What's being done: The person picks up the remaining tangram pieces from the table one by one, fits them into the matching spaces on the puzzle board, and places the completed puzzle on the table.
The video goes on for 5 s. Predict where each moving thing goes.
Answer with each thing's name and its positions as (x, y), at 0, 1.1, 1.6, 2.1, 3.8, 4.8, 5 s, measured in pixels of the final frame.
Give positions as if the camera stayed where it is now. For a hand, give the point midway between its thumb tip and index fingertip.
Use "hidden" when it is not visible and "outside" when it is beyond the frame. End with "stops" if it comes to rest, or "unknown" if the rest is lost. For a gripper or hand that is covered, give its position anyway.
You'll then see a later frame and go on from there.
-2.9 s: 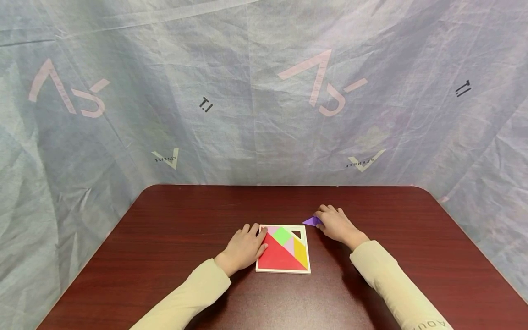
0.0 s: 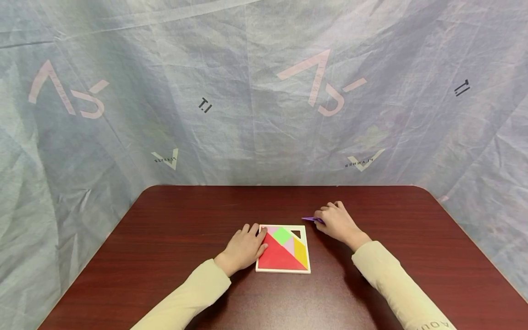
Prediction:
purple triangular tangram piece: (313, 219) (313, 215) (313, 214) (310, 214) (290, 224) stops
right hand: (318, 223) (323, 216) (322, 216) (319, 217) (301, 227) stops

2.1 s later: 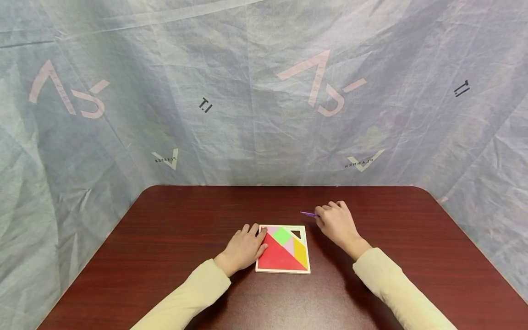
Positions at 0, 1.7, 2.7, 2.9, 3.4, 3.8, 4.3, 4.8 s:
purple triangular tangram piece: (309, 214) (290, 224) (291, 227) (290, 228) (291, 229) (292, 230) (292, 231) hidden
right hand: (319, 217) (301, 227) (302, 228) (302, 229) (298, 232) (298, 234) (298, 236) unknown

